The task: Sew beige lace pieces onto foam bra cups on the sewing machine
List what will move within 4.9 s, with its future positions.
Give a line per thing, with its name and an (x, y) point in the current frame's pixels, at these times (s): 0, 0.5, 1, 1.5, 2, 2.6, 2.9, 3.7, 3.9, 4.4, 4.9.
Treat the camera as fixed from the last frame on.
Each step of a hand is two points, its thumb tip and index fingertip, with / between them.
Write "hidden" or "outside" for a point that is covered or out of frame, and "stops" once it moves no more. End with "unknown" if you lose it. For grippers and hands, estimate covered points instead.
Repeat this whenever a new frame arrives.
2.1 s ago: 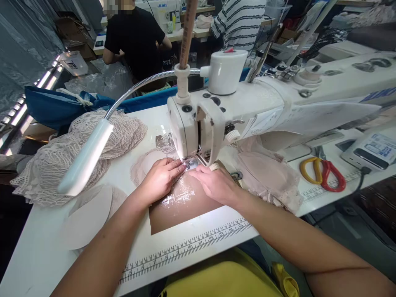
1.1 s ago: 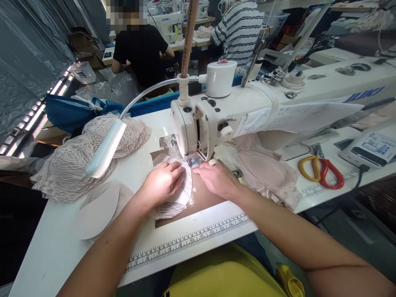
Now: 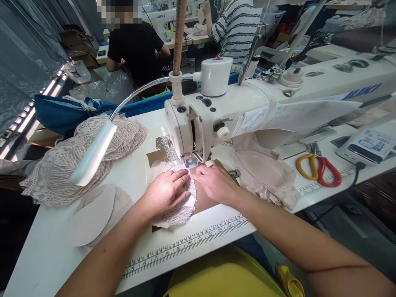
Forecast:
beige foam bra cup with lace: (173, 198) (171, 194) (168, 182) (164, 174) (162, 174) (163, 171) (162, 171) (162, 169) stops
left hand: (188, 191)/(190, 176) (185, 186)/(190, 174) (179, 181)/(190, 173) (184, 180)/(189, 171) (185, 184)/(187, 170) (183, 185)/(190, 176) (186, 182)/(189, 173) stops

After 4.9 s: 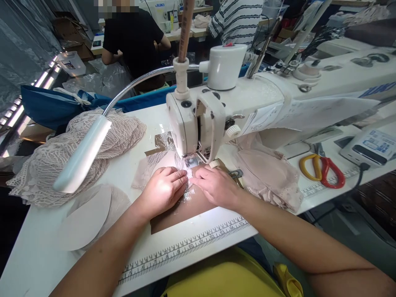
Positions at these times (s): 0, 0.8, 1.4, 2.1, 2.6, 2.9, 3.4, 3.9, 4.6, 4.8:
beige foam bra cup with lace: (158, 168) (151, 164) (143, 164) (140, 162) stops
beige foam bra cup with lace: (93, 216) (93, 216) (93, 216) (160, 266) (181, 211) (187, 209) (187, 206) (183, 198) (172, 194) (171, 193)
left hand: (188, 185)/(191, 180) (176, 169)/(180, 162) (156, 172)/(156, 163) (150, 241)/(152, 217) (181, 179)/(176, 168) (185, 174)/(184, 171) (188, 189)/(189, 179) (187, 186)/(188, 167) (186, 187)/(191, 179) (185, 187)/(188, 178)
right hand: (201, 183)/(191, 182) (198, 177)/(190, 176) (199, 178)/(189, 177) (198, 179)/(189, 179) (195, 192)/(205, 197) (194, 183)/(192, 181) (196, 180)/(191, 178) (197, 178)/(193, 175) (201, 176)/(192, 179) (201, 177)/(192, 180)

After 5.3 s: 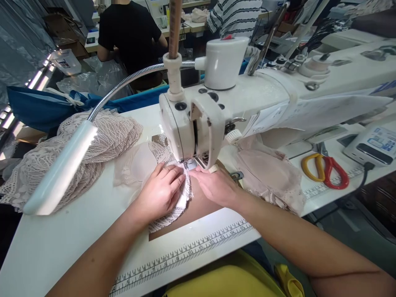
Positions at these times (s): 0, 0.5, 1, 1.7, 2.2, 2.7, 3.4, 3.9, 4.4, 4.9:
beige foam bra cup with lace: (167, 194) (167, 194) (167, 189) (166, 182) (164, 177) (164, 175) (162, 172) (162, 173) (161, 169) (158, 164)
left hand: (179, 187)/(187, 177) (181, 191)/(190, 178) (181, 186)/(189, 175) (181, 182)/(187, 172) (179, 187)/(188, 176) (183, 185)/(189, 175) (184, 186)/(186, 171) (185, 186)/(185, 172) (184, 186)/(187, 173) (181, 179)/(186, 172)
right hand: (200, 177)/(188, 175) (197, 179)/(188, 179) (196, 177)/(188, 176) (197, 177)/(188, 176) (197, 182)/(186, 181) (200, 180)/(190, 179) (201, 184)/(190, 184) (198, 189)/(190, 189) (201, 186)/(194, 188) (200, 178)/(190, 175)

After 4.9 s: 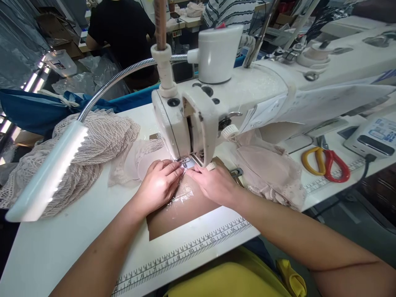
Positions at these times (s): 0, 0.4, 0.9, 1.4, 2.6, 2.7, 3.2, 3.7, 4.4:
beige foam bra cup with lace: (156, 163) (152, 162) (169, 187) (166, 183) (162, 177) (162, 177) (161, 175) (160, 174) (154, 169)
left hand: (180, 178)/(185, 170) (180, 178)/(181, 167) (182, 190)/(182, 179) (187, 190)/(190, 176) (181, 186)/(187, 180) (179, 185)/(188, 178) (177, 185)/(188, 177) (177, 187)/(187, 178) (173, 178)/(181, 166)
right hand: (200, 176)/(189, 174) (199, 176)/(189, 176) (201, 175)/(192, 176) (198, 184)/(194, 188) (199, 190)/(196, 190) (199, 190)/(196, 190) (198, 190)/(196, 191) (198, 190)/(195, 192) (197, 182)/(189, 181)

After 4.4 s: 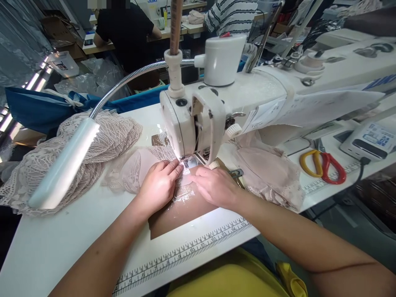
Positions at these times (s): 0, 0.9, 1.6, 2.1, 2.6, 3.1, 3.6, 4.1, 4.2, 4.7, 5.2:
beige foam bra cup with lace: (156, 168) (150, 168) (175, 216) (173, 221) (178, 237) (180, 235) (185, 209) (185, 202) (183, 201) (171, 189) (168, 185)
small metal thread snips: (237, 173) (219, 180) (214, 175) (201, 184) (189, 194) (190, 189) (201, 180) (197, 182) (196, 181) (196, 183) (195, 184)
left hand: (175, 177)/(183, 166) (173, 175)/(172, 164) (176, 198)/(173, 172) (172, 193)/(168, 196) (180, 207)/(182, 206) (185, 205)/(182, 211) (169, 177)/(168, 178) (186, 190)/(187, 178) (186, 190)/(187, 175) (175, 182)/(183, 167) (181, 185)/(187, 172)
right hand: (198, 182)/(190, 181) (225, 182)/(213, 175) (231, 181)/(214, 178) (202, 192)/(190, 181) (180, 203)/(170, 199) (180, 200)/(185, 194) (199, 185)/(193, 185) (200, 184)/(188, 174) (200, 183)/(188, 174) (199, 185)/(189, 177) (197, 184)/(188, 177)

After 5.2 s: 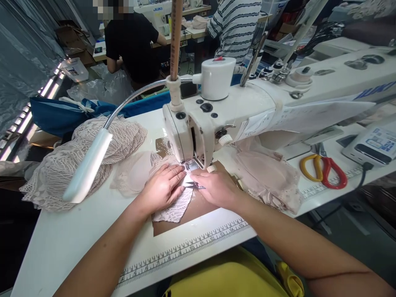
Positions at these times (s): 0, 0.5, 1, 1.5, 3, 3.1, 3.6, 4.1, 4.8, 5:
beige foam bra cup with lace: (134, 172) (134, 172) (134, 172) (134, 172) (143, 183) (148, 198) (157, 215) (165, 232) stops
beige foam bra cup with lace: (170, 186) (168, 181) (178, 209) (189, 238) (193, 238) (205, 229) (203, 235) (203, 235) (205, 233) (206, 230)
small metal thread snips: (196, 186) (194, 184) (200, 180) (199, 199) (191, 225) (199, 211) (178, 189) (179, 192) (182, 188) (182, 186)
left hand: (183, 186)/(188, 174) (179, 179)/(183, 167) (185, 204)/(184, 189) (170, 213)/(172, 195) (155, 181)/(150, 163) (156, 183)/(153, 174) (157, 191)/(159, 185) (171, 200)/(171, 197) (173, 200)/(177, 201) (171, 197)/(174, 202)
right hand: (198, 186)/(189, 179) (195, 185)/(187, 178) (195, 181)/(187, 175) (188, 207)/(175, 191) (197, 219)/(194, 224) (206, 207)/(204, 212) (167, 196)/(174, 198) (170, 199)/(171, 202) (174, 194)/(169, 189) (179, 186)/(172, 183)

